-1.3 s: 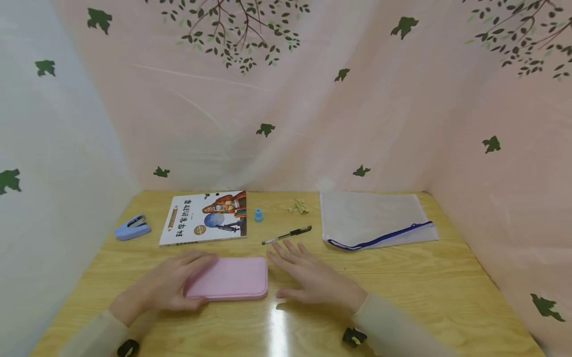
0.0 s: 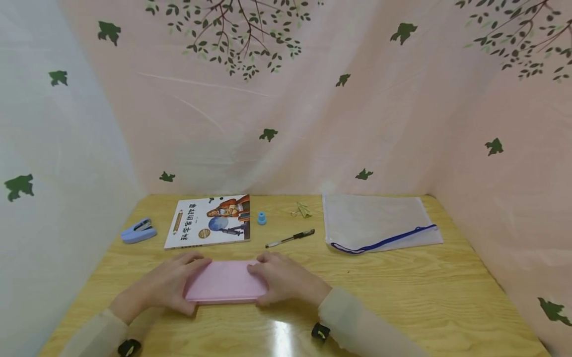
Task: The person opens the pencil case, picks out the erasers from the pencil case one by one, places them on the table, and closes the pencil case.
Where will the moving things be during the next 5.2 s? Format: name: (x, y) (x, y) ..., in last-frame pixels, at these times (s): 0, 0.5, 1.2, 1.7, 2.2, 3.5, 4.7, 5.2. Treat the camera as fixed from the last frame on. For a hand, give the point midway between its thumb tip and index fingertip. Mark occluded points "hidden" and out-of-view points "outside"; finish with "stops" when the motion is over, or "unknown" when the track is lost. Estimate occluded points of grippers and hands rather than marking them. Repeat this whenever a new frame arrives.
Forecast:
pink pencil case: (226, 282) (227, 282) (227, 282) (226, 281) (227, 277) (227, 271) stops
left hand: (207, 283) (207, 283) (206, 283) (206, 281) (196, 268) (194, 263) stops
right hand: (251, 284) (253, 285) (251, 284) (252, 276) (260, 247) (272, 249) (262, 271) (261, 272)

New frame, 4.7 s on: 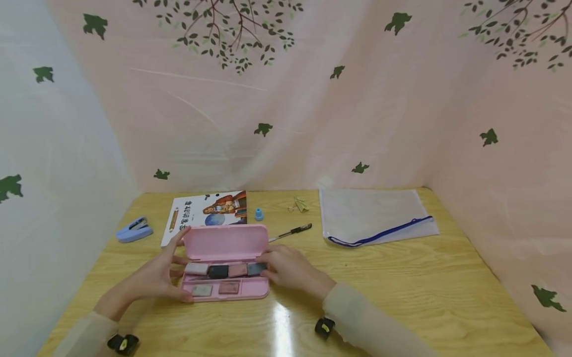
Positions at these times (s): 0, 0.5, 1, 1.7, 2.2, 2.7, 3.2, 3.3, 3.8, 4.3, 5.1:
gray eraser: (256, 269) (255, 269) (256, 267) (298, 264) (326, 270) stops
right hand: (259, 267) (258, 268) (258, 268) (300, 265) (328, 270) (330, 271) (330, 270) (329, 270) (309, 255) (270, 254) (240, 266)

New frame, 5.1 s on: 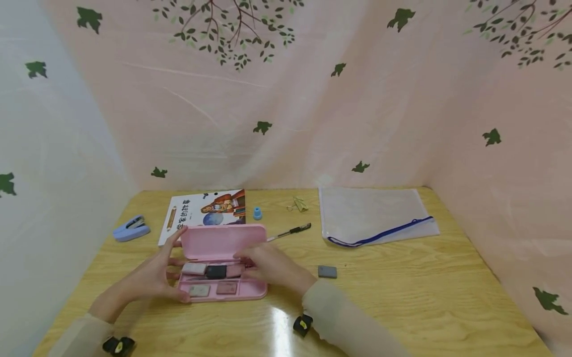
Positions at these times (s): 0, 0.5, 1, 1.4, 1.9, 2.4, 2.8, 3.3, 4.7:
pink eraser: (235, 270) (236, 270) (236, 270) (237, 270) (265, 264) (326, 259) (350, 264) (356, 267) hidden
right hand: (238, 266) (240, 269) (241, 270) (242, 272) (270, 267) (330, 261) (355, 265) (360, 267) (282, 249)

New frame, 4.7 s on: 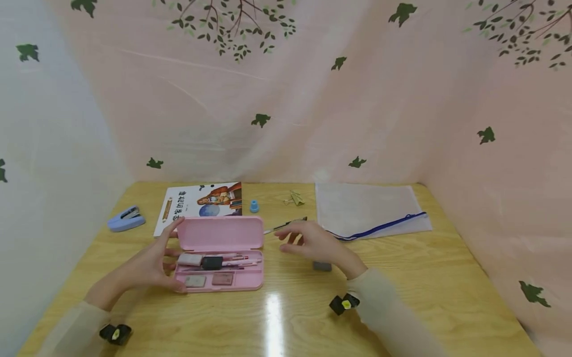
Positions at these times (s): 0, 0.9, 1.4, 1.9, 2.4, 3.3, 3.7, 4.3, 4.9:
black eraser: (212, 263) (212, 263) (212, 263) (212, 262) (212, 262) (239, 260) (277, 253) (345, 253) (371, 258)
right hand: (279, 242) (219, 261) (215, 263) (216, 263) (219, 263) (246, 263) (283, 256) (353, 255) (377, 259)

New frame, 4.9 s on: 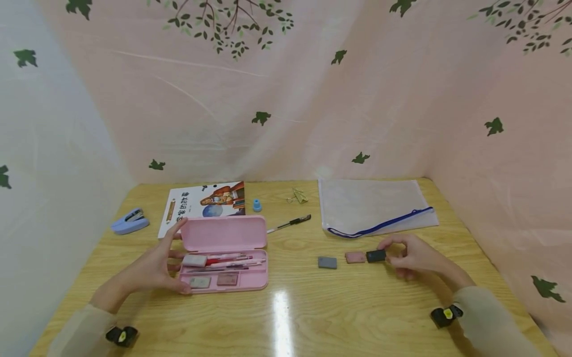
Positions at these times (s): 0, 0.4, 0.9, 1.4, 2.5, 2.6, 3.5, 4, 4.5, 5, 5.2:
white eraser: (195, 260) (195, 260) (195, 260) (195, 260) (195, 260) (195, 260) (194, 260) (194, 260) (197, 259) (209, 257) (224, 258)
right hand: (382, 256) (382, 256) (382, 253) (368, 240) (236, 257) (226, 259) (201, 261) (201, 260) (201, 261) (214, 260) (228, 260)

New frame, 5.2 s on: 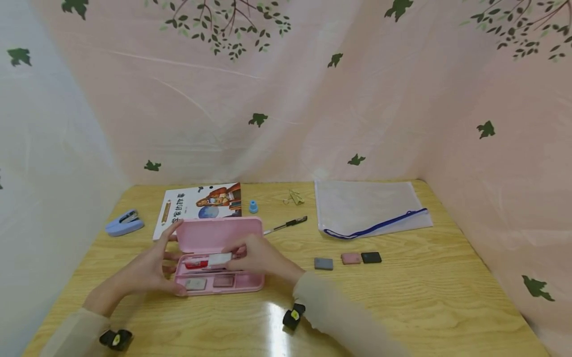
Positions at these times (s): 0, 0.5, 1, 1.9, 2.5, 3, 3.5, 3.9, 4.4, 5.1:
white eraser: (220, 259) (274, 255) (315, 276) (325, 281) stops
right hand: (225, 261) (280, 257) (320, 276) (331, 282) (316, 266) (262, 265) (230, 274) (226, 279) stops

